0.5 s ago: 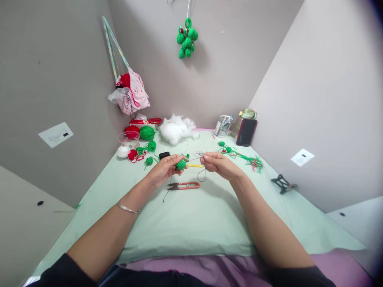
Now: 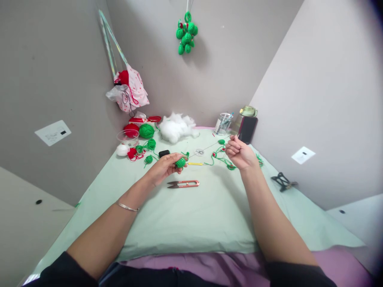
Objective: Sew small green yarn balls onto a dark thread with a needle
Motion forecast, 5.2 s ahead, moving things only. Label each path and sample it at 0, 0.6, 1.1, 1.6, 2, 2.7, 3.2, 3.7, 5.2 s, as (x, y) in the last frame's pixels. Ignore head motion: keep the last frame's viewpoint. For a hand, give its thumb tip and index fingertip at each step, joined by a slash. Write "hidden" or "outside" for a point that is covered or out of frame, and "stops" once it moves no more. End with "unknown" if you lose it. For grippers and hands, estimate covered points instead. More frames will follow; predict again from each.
small green yarn ball: (181, 163) (180, 161) (178, 160) (181, 162) (166, 153) (181, 161) (180, 158) (186, 164) (182, 158)
needle with dark thread: (206, 148) (199, 154) (199, 166) (190, 170) (201, 168) (204, 158) (199, 171) (208, 170) (193, 176)
left hand: (183, 155)/(187, 161) (180, 153)/(182, 158) (179, 152)/(179, 159) (183, 154)/(180, 161) (165, 145)/(165, 151) (181, 152)/(184, 157) (185, 162)/(183, 149) (190, 167)/(190, 163) (186, 160)/(184, 154)
right hand: (232, 135)/(235, 138) (211, 144)/(208, 151) (203, 150)/(203, 153) (186, 166)/(186, 167) (202, 154)/(202, 155) (213, 143)/(208, 143) (201, 157)/(195, 164) (215, 144)/(211, 148) (190, 163)/(188, 173)

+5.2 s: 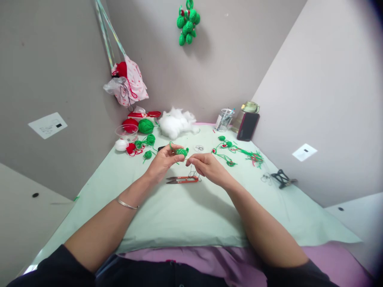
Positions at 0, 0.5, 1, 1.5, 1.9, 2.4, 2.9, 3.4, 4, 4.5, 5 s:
small green yarn ball: (181, 153) (181, 152) (181, 153) (188, 149) (188, 149) (186, 151) (188, 154) stops
left hand: (185, 156)/(183, 149) (185, 155)/(181, 148) (187, 158)/(182, 149) (177, 144)/(176, 153) (162, 132)/(158, 146) (187, 155)/(185, 147) (189, 159)/(188, 152) (188, 156)/(186, 150) (190, 159)/(186, 152) (190, 158)/(184, 153) (191, 159)/(185, 155)
right hand: (189, 159)/(187, 168) (188, 159)/(188, 161) (190, 162)/(188, 162) (192, 155)/(194, 157) (191, 154)/(194, 156) (190, 156)/(191, 158) (191, 160)/(192, 159) (193, 157)/(191, 156) (190, 159)/(191, 159) stops

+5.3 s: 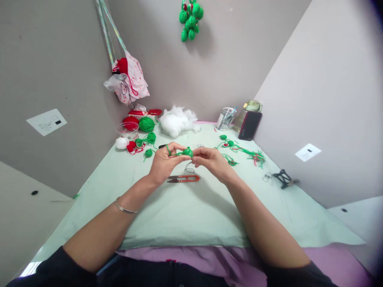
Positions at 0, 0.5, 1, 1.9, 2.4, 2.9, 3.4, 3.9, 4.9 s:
small green yarn ball: (188, 153) (179, 160) (180, 162) (185, 161) (184, 160) (184, 164) (183, 161) (181, 159) (182, 151)
needle with dark thread: (190, 167) (190, 167) (188, 169) (221, 148) (183, 172) (204, 156) (206, 156) (211, 141) (192, 155)
left hand: (190, 156)/(185, 152) (181, 163)/(177, 160) (182, 166)/(179, 161) (186, 159)/(185, 162) (185, 157)/(184, 163) (186, 160)/(185, 164) (184, 158)/(180, 164) (182, 154)/(180, 160) (184, 158)/(185, 148)
right hand: (191, 159)/(190, 158) (194, 159)/(191, 160) (186, 162)/(184, 163) (271, 121)/(276, 135) (189, 164)/(187, 173) (210, 139)/(205, 140) (216, 140)/(216, 148) (237, 128)/(234, 133) (195, 150)/(196, 151)

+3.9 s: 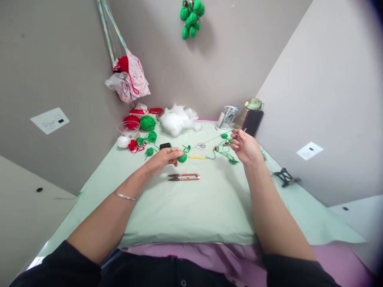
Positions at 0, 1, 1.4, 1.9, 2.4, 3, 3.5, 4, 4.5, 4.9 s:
small green yarn ball: (183, 157) (183, 150) (186, 152) (184, 152) (182, 147) (178, 146) (178, 146) (180, 148) stops
needle with dark thread: (212, 140) (193, 154) (193, 155) (191, 155) (188, 157) (187, 163) (187, 163) (188, 164) (189, 166) (191, 167)
left hand: (183, 153)/(181, 159) (185, 156)/(186, 147) (186, 157)/(189, 149) (187, 154)/(187, 148) (182, 147)/(180, 144) (178, 144)/(178, 141) (176, 142)/(178, 142) (178, 144)/(180, 144) (179, 145)/(181, 145) (182, 146)/(183, 145)
right hand: (238, 127)/(235, 132) (196, 148)/(197, 149) (195, 149)/(196, 154) (194, 151)/(194, 155) (192, 150)/(192, 155) (189, 153)/(190, 157) (186, 157)/(186, 160) stops

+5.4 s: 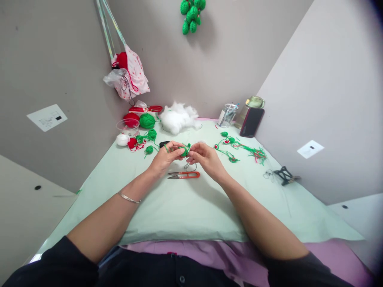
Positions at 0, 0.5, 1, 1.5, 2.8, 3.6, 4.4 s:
small green yarn ball: (184, 151) (184, 152) (177, 147) (180, 149) (180, 146) (183, 152) (179, 147)
needle with dark thread: (190, 166) (190, 164) (227, 142) (188, 157) (202, 160) (196, 167) (194, 164)
left hand: (186, 150)/(185, 148) (188, 150)/(190, 150) (181, 145)/(179, 146) (182, 145)/(182, 148) (177, 142)/(183, 142) (185, 154)/(185, 149) (177, 144)/(184, 142)
right hand: (188, 152)/(190, 152) (188, 155)/(187, 156) (288, 119)/(286, 133) (187, 154)/(183, 160) (205, 142)/(201, 144) (189, 152)/(190, 159) (195, 148)/(195, 152)

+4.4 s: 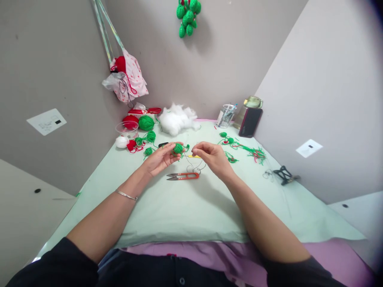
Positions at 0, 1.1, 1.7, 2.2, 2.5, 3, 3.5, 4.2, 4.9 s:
right hand: (193, 149)/(193, 153) (186, 157)/(184, 158) (187, 156)/(185, 158) (188, 156)/(186, 157) (188, 156)/(186, 157) (188, 154)/(188, 156) (188, 153)/(188, 157) (190, 154)/(183, 155) (188, 155)/(187, 157)

